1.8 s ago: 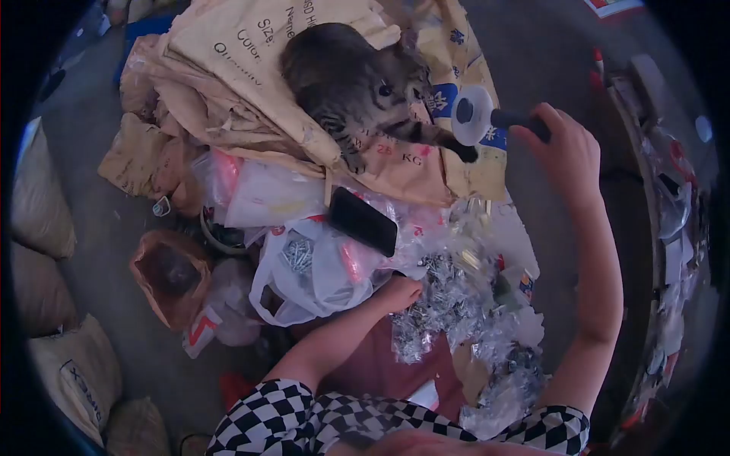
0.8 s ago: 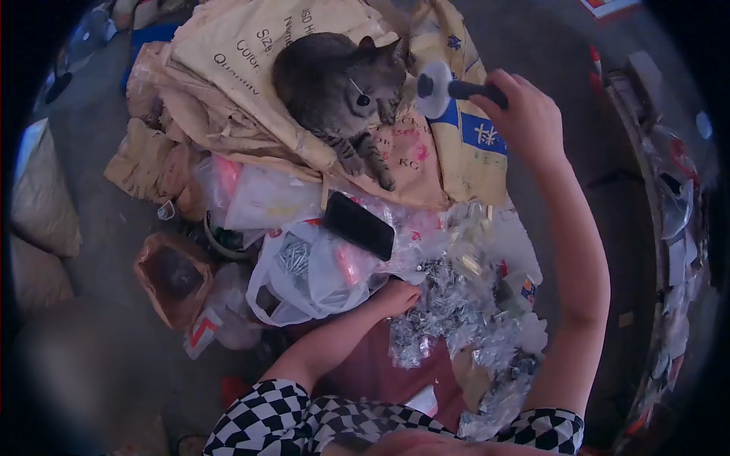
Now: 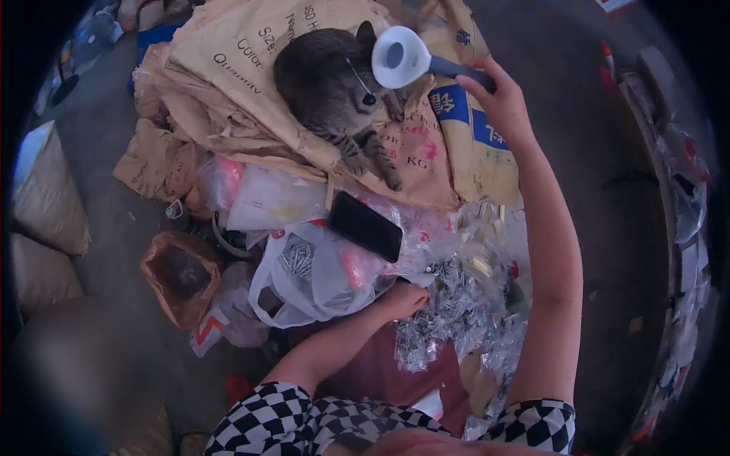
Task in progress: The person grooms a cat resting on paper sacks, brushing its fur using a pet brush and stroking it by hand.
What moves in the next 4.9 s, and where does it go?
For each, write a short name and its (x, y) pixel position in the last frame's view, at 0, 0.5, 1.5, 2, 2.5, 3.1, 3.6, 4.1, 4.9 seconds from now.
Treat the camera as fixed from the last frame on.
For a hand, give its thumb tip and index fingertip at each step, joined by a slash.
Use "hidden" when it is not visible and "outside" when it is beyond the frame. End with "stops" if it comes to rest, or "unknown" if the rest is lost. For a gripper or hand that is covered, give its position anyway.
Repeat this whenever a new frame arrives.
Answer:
white and grey pet brush: (425, 63) (449, 68) (445, 72) (425, 60) (447, 65) (441, 72) (414, 79) (452, 81) (435, 73)
right hand: (459, 79)/(469, 67) (484, 89)/(490, 76) (479, 85)/(479, 72) (458, 67)/(459, 58) (484, 75)/(480, 64) (470, 84)/(470, 74) (454, 85)/(452, 70) (482, 90)/(485, 80) (464, 80)/(462, 70)

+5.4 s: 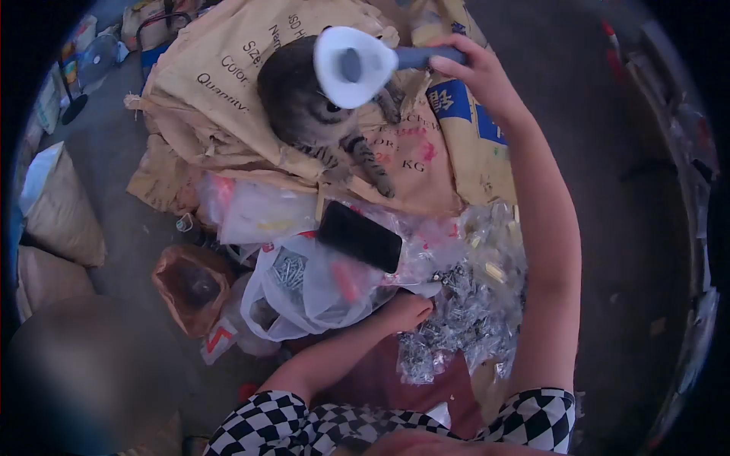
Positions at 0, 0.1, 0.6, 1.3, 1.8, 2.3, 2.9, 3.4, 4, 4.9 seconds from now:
white and grey pet brush: (389, 60) (349, 51) (421, 61) (368, 38) (419, 92) (394, 42) (412, 98) (389, 49) (410, 112) (361, 117)
right hand: (433, 62)/(427, 49) (396, 49)/(394, 41) (458, 63)/(461, 63) (409, 44)/(411, 50) (453, 111)/(450, 114) (431, 60)/(428, 69) (446, 126)/(440, 135) (425, 74)/(420, 82) (444, 148)/(438, 148) (392, 161)/(395, 159)

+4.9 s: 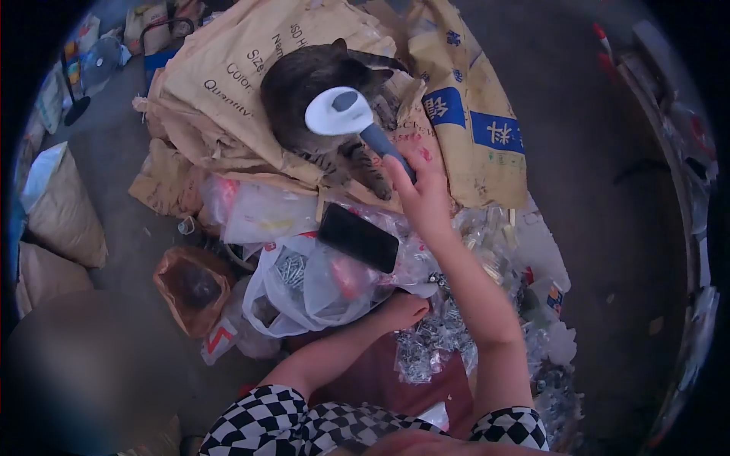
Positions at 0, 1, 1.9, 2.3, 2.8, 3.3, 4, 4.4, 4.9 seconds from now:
white and grey pet brush: (359, 123) (318, 121) (348, 88) (305, 131) (348, 54) (307, 133) (319, 110) (306, 118) (338, 81)
right hand: (388, 164)/(391, 162) (342, 162)/(356, 140) (367, 132)/(382, 116) (341, 168)/(352, 141) (366, 86)/(375, 84) (337, 172)/(350, 146) (342, 150)/(356, 124) (334, 167)/(343, 135) (358, 124)/(369, 111)

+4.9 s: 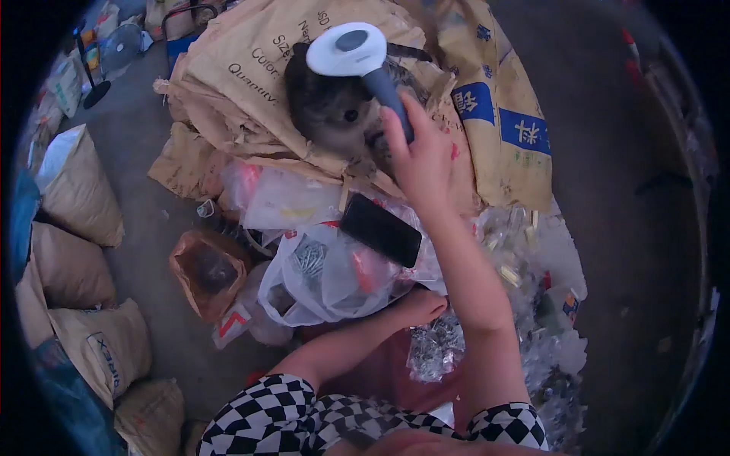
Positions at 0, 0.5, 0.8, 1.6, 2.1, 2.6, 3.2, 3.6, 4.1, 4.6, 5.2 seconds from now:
white and grey pet brush: (368, 68) (314, 133) (392, 42) (321, 130) (371, 66) (354, 142) (363, 98) (362, 139) (350, 103) (371, 131) (353, 134)
left hand: (443, 308)/(441, 306) (445, 305)/(447, 296) (444, 309)/(445, 304) (450, 309)/(456, 291) (442, 308)/(446, 299) (455, 320)/(462, 295) (445, 312)/(453, 304) (439, 313)/(450, 305) (445, 312)/(454, 302) stops
right hand: (389, 113)/(400, 101) (349, 175)/(360, 143) (409, 81)/(421, 73) (351, 173)/(360, 143) (390, 113)/(405, 97) (376, 185)/(391, 166) (366, 148)/(361, 147) (377, 182)/(381, 172) (347, 152)/(348, 158) (386, 178)/(386, 181) (365, 177)/(365, 182)

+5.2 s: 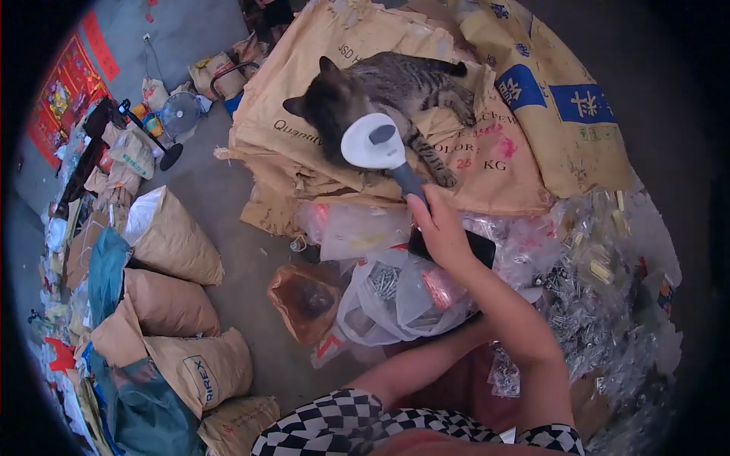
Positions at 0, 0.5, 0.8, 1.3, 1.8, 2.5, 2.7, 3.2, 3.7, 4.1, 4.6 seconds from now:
white and grey pet brush: (392, 160) (390, 104) (395, 134) (420, 102) (405, 138) (395, 111) (404, 138) (430, 154) (382, 139) (410, 168) (437, 119)
right hand: (412, 199)/(418, 203) (408, 141)/(398, 160) (414, 175)/(414, 180) (438, 141)/(422, 152) (424, 177)/(427, 181) (411, 149)/(401, 165) (423, 173)/(422, 185) (450, 191)/(452, 200) (398, 180)/(401, 184) (434, 203)/(443, 198) (473, 150)/(465, 158)

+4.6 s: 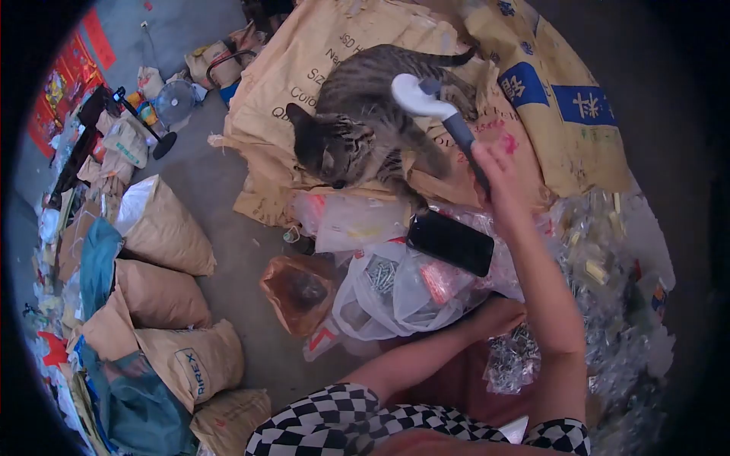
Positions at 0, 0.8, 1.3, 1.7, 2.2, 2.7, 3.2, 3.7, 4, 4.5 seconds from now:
white and grey pet brush: (443, 112) (510, 163) (538, 180) (324, 169) (311, 169) (273, 142) (276, 167) (284, 133) (303, 102) (283, 205)
left hand: (523, 315)/(525, 311) (522, 318)/(522, 313) (522, 316)/(521, 314) (527, 316)/(535, 300) (526, 314)/(535, 300) (522, 314)/(520, 312) (521, 317)/(520, 316) (520, 317)/(519, 316) (520, 318)/(518, 317) (523, 312)/(524, 309)
right hand: (479, 144)/(469, 152) (535, 196)/(523, 201) (543, 229)/(559, 212) (382, 217)/(356, 195) (377, 206)/(329, 183) (337, 179)/(294, 157) (328, 194)/(297, 169) (344, 182)/(310, 154) (342, 123)/(341, 97) (341, 235)/(298, 215)

